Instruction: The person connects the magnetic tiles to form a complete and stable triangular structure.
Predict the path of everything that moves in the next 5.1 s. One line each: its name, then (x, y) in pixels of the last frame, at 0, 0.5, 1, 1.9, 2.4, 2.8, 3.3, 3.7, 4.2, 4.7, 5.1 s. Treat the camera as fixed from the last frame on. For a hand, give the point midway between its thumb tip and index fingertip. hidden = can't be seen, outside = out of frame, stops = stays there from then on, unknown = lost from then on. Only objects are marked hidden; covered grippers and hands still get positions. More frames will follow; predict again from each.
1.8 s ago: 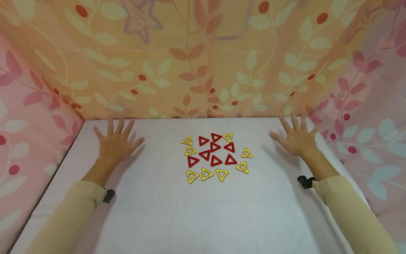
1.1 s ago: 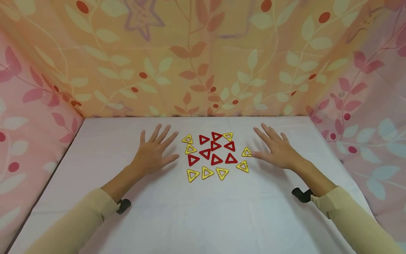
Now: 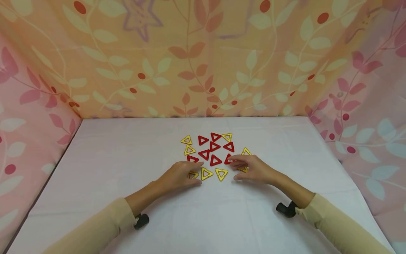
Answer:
left hand: (202, 174) (204, 173) (205, 174) (207, 174) (208, 174) (209, 173) (209, 172) stops
right hand: (230, 170) (224, 171) (223, 171) (220, 172) (219, 172) (218, 172) (218, 172) (218, 173) (216, 172) (220, 175) (220, 174)

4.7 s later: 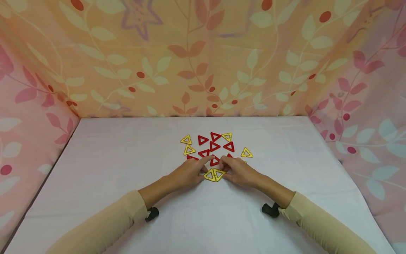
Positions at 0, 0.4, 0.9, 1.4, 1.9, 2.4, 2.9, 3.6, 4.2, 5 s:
left hand: (210, 170) (210, 170) (210, 170) (210, 170) (206, 172) (192, 171) (192, 172) (197, 171) (201, 169) (201, 169)

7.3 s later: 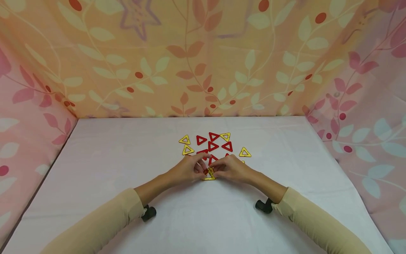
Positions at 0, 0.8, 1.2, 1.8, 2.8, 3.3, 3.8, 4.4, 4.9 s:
right hand: (210, 173) (210, 174) (210, 174) (209, 174) (211, 174) (228, 163) (241, 164) (241, 166) (237, 171)

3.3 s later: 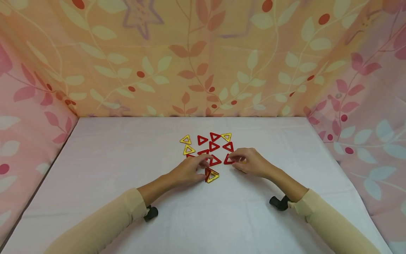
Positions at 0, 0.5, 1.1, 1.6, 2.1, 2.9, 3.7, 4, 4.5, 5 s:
yellow and red triangular magnetic tile: (241, 167) (241, 167) (241, 168) (237, 172) (234, 174) (228, 178) (225, 179) (224, 179) stops
right hand: (230, 163) (242, 164) (243, 167) (238, 171) (234, 176) (227, 179) (223, 181) stops

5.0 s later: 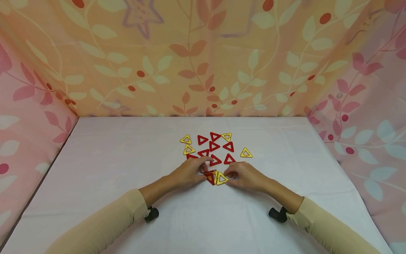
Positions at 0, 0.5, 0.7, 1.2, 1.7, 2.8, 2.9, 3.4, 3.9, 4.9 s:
left hand: (210, 171) (210, 171) (210, 171) (210, 171) (210, 171) (210, 173) (210, 173) (210, 176) (209, 179) (209, 181)
right hand: (224, 182) (224, 181) (224, 181) (222, 178) (217, 177) (216, 178) (216, 178) (216, 179) (215, 182) (215, 183)

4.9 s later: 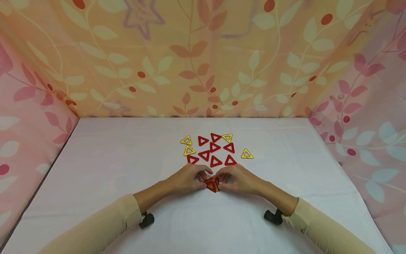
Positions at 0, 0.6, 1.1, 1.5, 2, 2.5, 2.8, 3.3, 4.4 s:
left hand: (209, 182) (208, 183) (208, 164) (211, 160) (214, 158) stops
right hand: (215, 184) (217, 183) (226, 165) (229, 162) (228, 161) (228, 162) (228, 161) stops

